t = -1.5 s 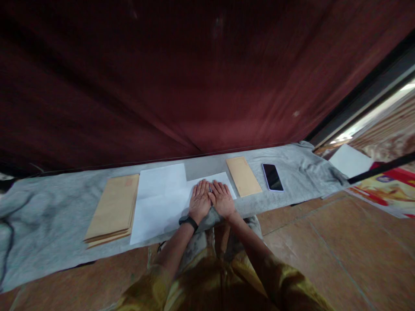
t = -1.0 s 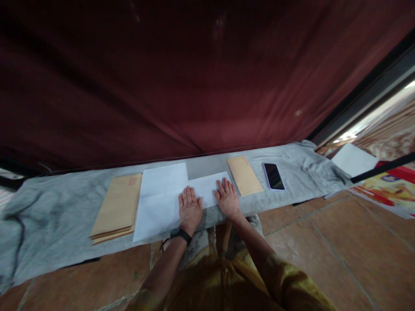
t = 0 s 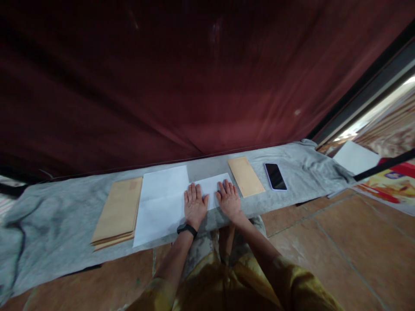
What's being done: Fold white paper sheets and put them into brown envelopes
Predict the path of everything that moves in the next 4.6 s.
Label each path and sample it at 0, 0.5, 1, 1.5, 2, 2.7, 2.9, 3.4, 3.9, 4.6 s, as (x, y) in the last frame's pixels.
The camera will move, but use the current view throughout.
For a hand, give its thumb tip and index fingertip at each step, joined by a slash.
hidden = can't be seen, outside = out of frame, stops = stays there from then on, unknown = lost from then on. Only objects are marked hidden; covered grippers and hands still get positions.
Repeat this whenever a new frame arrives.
left hand: (207, 196)/(198, 185) (206, 196)/(199, 186) (206, 196)/(198, 186) (221, 205)/(217, 192) (222, 213)/(217, 198) (221, 217)/(215, 200) (219, 220)/(212, 203) (218, 222)/(211, 204) (215, 229)/(208, 211) (209, 200)/(210, 191)
right hand: (218, 192)/(220, 183) (213, 187)/(214, 178) (218, 185)/(224, 175) (219, 185)/(224, 175) (219, 185)/(225, 175) (219, 185)/(224, 175) (219, 185)/(224, 176) (216, 208)/(213, 197) (225, 212)/(224, 199) (231, 211)/(228, 204)

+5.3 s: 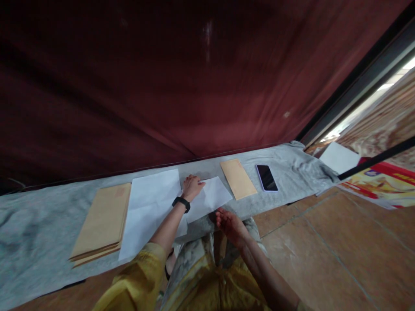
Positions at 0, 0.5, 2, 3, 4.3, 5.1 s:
folded white paper sheet: (207, 199) (216, 181) (207, 202) stops
left hand: (203, 183)/(201, 184) (203, 174)/(200, 176) (195, 210)/(189, 197) (197, 211)/(197, 204) (213, 221)/(211, 204) (209, 228)/(197, 212)
right hand: (221, 213)/(220, 210) (224, 199)/(223, 198) (221, 205)/(223, 196) (221, 204)/(223, 197) (214, 208)/(210, 200) (219, 209)/(218, 197)

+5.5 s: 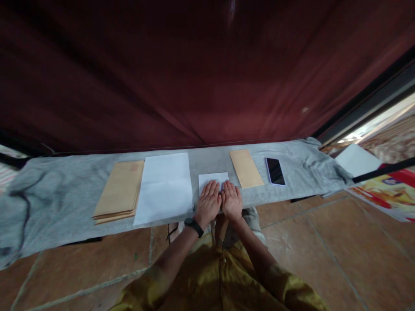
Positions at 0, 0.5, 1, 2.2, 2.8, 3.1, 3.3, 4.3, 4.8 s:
folded white paper sheet: (214, 184) (214, 183) (214, 183) (214, 184) (214, 185) (214, 184) (214, 183) (214, 183) (218, 170)
left hand: (218, 196)/(219, 184) (216, 188)/(207, 176) (217, 198)/(217, 186) (222, 203)/(221, 189) (219, 212)/(215, 194) (217, 213)/(211, 195) (215, 212)/(209, 196) (221, 206)/(218, 193) (217, 184)/(215, 179)
right hand: (223, 193)/(223, 184) (223, 193)/(224, 183) (221, 193)/(220, 184) (223, 189)/(223, 180) (227, 189)/(224, 180) (231, 192)/(225, 180) (232, 193)/(225, 180) (227, 187)/(226, 180) (216, 195)/(211, 183)

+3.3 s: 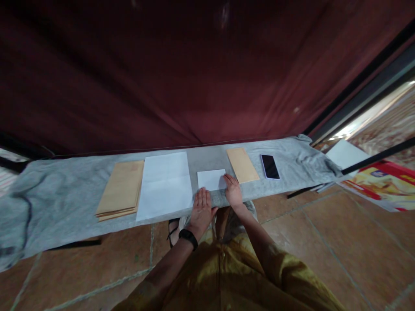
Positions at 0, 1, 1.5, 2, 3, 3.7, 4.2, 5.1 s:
folded white paper sheet: (212, 180) (212, 179) (216, 166) (214, 180) stops
left hand: (215, 207)/(208, 192) (220, 201)/(216, 188) (215, 178)/(213, 175) (204, 181)/(202, 175) (222, 200)/(215, 186) (217, 201)/(210, 187) stops
right hand: (230, 188)/(223, 177) (225, 183)/(224, 176) (215, 189)/(210, 177) (221, 193)/(215, 186) (218, 197)/(213, 188) (225, 194)/(222, 186) (204, 189)/(200, 185) (201, 182)/(199, 176)

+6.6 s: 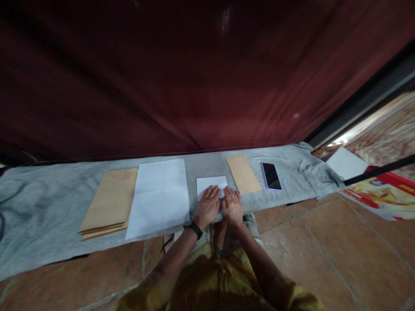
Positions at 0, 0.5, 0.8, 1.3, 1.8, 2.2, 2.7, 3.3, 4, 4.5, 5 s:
left hand: (217, 200)/(220, 191) (224, 191)/(228, 183) (225, 188)/(227, 180) (215, 191)/(214, 181) (198, 202)/(199, 189) (213, 211)/(209, 199) (210, 211)/(208, 199) (211, 211)/(206, 199) (214, 203)/(210, 191) (213, 195)/(211, 184) (211, 195)/(211, 184)
right hand: (225, 199)/(223, 190) (228, 199)/(223, 192) (228, 196)/(224, 192) (226, 195)/(225, 192) (227, 195)/(226, 192) (227, 195)/(225, 192) (212, 207)/(208, 199) (221, 205)/(220, 195) (222, 206)/(221, 194) (222, 205)/(220, 194) (216, 193)/(212, 186)

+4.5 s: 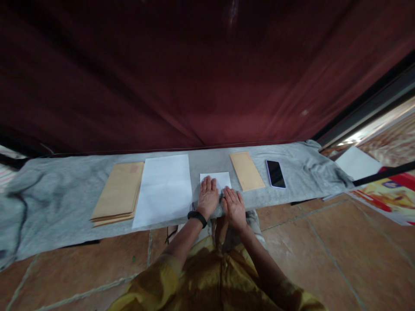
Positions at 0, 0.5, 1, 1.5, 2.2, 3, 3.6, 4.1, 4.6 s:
left hand: (216, 191)/(214, 180) (214, 191)/(214, 180) (217, 188)/(215, 178) (218, 190)/(216, 179) (223, 205)/(221, 191) (221, 206)/(216, 190) (218, 207)/(208, 192) (217, 207)/(207, 193) (216, 202)/(211, 188)
right hand: (225, 200)/(222, 190) (218, 188)/(214, 181) (221, 185)/(221, 176) (222, 187)/(223, 177) (224, 187)/(223, 177) (226, 188)/(225, 178) (230, 189)/(226, 179) (223, 189)/(225, 179) (228, 189)/(225, 179)

